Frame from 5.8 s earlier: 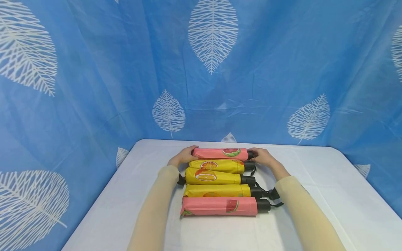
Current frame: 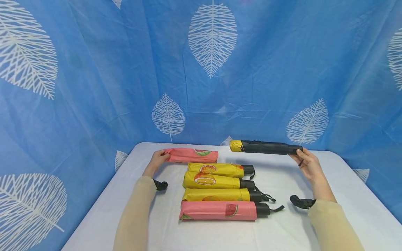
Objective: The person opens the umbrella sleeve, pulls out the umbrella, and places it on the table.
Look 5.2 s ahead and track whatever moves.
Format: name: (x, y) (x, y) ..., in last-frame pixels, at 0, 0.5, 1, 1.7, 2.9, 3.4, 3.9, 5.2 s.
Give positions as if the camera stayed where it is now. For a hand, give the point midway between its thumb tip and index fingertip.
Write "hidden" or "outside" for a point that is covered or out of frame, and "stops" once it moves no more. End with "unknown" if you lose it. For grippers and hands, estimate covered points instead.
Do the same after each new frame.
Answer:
black and yellow folded umbrella: (266, 147) (266, 152) (266, 155) (266, 158) (265, 166) stops
yellow orange-print umbrella sleeve: (216, 169) (216, 169) (216, 169) (216, 169) (215, 167) (212, 161) (212, 155) (217, 153)
black and yellow folded umbrella: (249, 170) (249, 170) (249, 170) (249, 170) (247, 169) (245, 162) (247, 156) (255, 152)
left hand: (171, 153) (164, 149) (189, 155) (200, 167) (199, 166) (191, 163) (195, 152) (195, 150)

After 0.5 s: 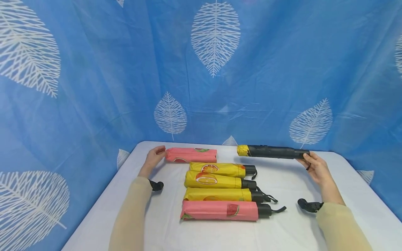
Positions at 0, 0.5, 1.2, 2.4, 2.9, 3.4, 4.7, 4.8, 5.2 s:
black and yellow folded umbrella: (271, 154) (270, 157) (269, 159) (269, 167) stops
yellow orange-print umbrella sleeve: (217, 169) (217, 169) (217, 169) (217, 167) (214, 161) (214, 154) (219, 153) (217, 153) (213, 153)
black and yellow folded umbrella: (251, 170) (251, 170) (251, 170) (249, 169) (247, 162) (249, 156) (257, 152) (256, 151) (253, 152)
left hand: (166, 148) (190, 155) (202, 166) (201, 166) (193, 162) (197, 152) (196, 149) (195, 149) (192, 149)

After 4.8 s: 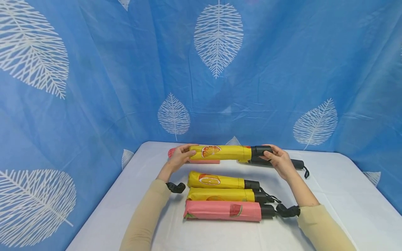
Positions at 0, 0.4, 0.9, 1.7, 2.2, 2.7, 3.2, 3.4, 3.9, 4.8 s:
yellow orange-print umbrella sleeve: (220, 153) (216, 153) (213, 154) (203, 154) (198, 158) (193, 165) stops
black and yellow folded umbrella: (259, 151) (256, 152) (254, 154) (257, 155) (264, 158) (275, 163) (275, 167) (274, 167) (273, 169) (280, 173)
left hand: (198, 148) (195, 149) (190, 151) (181, 152) (175, 156) (172, 161) (171, 161) (168, 158) (190, 165) (202, 179)
right hand: (264, 149) (271, 150) (278, 151) (288, 152) (299, 155) (308, 160) (309, 165) (306, 165) (304, 168) (304, 169)

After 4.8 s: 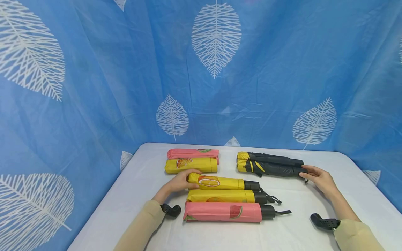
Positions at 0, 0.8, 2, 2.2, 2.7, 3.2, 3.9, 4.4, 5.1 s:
yellow orange-print umbrella sleeve: (216, 183) (216, 178) (217, 166) (217, 166) (219, 164) (211, 163) (198, 163) (194, 165) (190, 170)
black and yellow folded umbrella: (251, 185) (251, 183) (256, 167) (257, 167) (259, 164) (256, 163) (252, 164) (259, 166) (268, 167)
left hand: (201, 180) (200, 173) (200, 163) (200, 162) (199, 161) (192, 160) (179, 159) (174, 161) (172, 165)
right hand: (304, 169) (304, 157) (255, 166) (255, 166) (260, 161) (267, 160) (274, 162) (284, 164) (298, 166)

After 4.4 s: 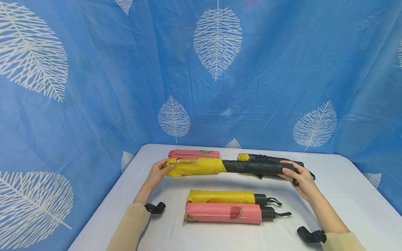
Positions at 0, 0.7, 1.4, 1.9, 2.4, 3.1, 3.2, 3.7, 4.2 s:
yellow orange-print umbrella sleeve: (195, 167) (191, 172) (191, 176) stops
black and yellow folded umbrella: (259, 168) (268, 169) (275, 177) stops
left hand: (175, 163) (173, 166) (173, 171) (170, 169) (181, 169) (201, 193) (201, 194) (205, 196) (207, 194)
right hand: (285, 166) (299, 168) (303, 173) (302, 177) (304, 180) (304, 180) (305, 180) (309, 173) (302, 170)

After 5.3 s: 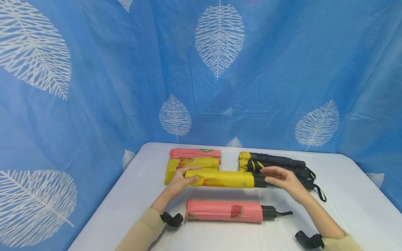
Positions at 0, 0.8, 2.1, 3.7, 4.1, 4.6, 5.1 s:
yellow orange-print umbrella sleeve: (220, 178) (223, 175) (212, 177) (198, 178) (196, 180) (195, 188) (194, 189)
black and yellow folded umbrella: (260, 181) (267, 177) (261, 178) (273, 179) (279, 182) (281, 184) (281, 187)
left hand: (202, 174) (203, 172) (188, 172) (172, 175) (172, 177) (172, 180) (171, 182)
right hand: (267, 174) (262, 174) (280, 175) (308, 181) (314, 182) (315, 185) (313, 187)

